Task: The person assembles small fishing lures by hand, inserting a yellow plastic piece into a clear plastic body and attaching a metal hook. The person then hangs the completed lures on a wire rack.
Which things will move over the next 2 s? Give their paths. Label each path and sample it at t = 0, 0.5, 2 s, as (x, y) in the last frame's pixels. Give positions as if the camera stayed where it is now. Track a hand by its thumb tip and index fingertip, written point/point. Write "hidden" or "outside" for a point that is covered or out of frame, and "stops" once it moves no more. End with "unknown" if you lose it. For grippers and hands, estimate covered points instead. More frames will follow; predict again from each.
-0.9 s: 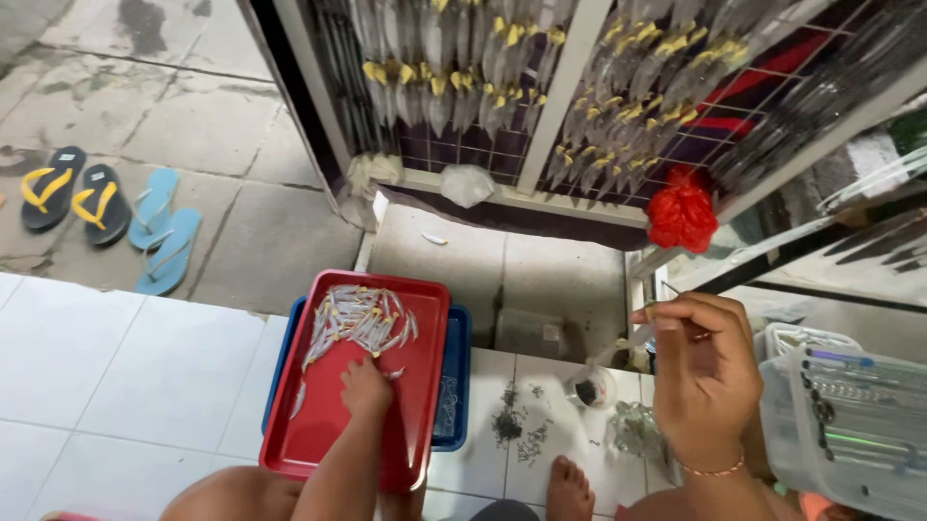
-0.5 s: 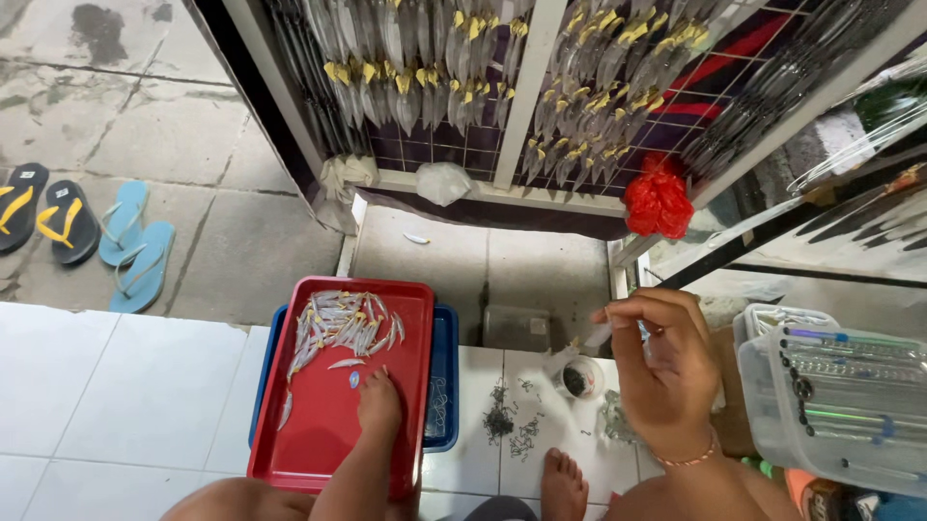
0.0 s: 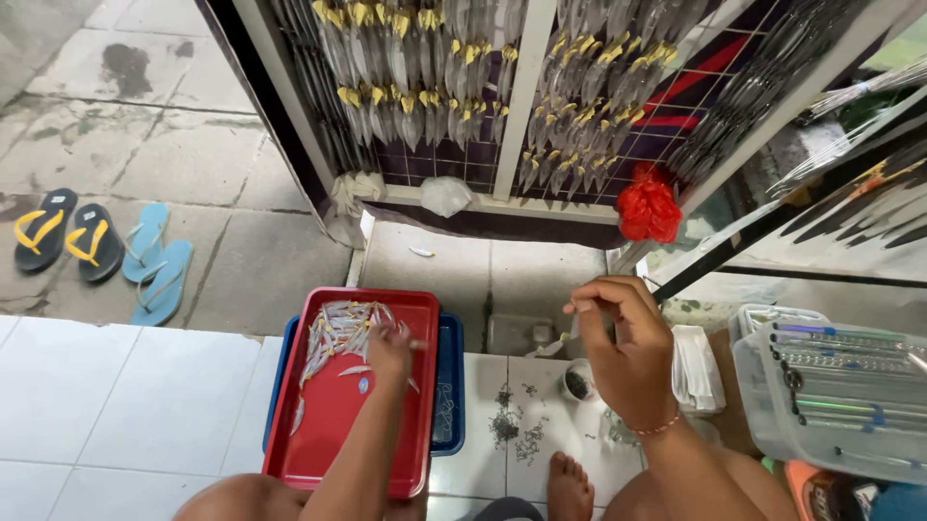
clear plastic lure body: (565, 336) (546, 332) (438, 305)
small yellow lure piece: hidden (472, 304) (427, 273)
left hand: (412, 329)/(393, 326) (505, 314)/(488, 256) (442, 290)/(432, 280)
right hand: (587, 295)/(577, 296) (554, 305)/(557, 304) (545, 430)/(544, 424)

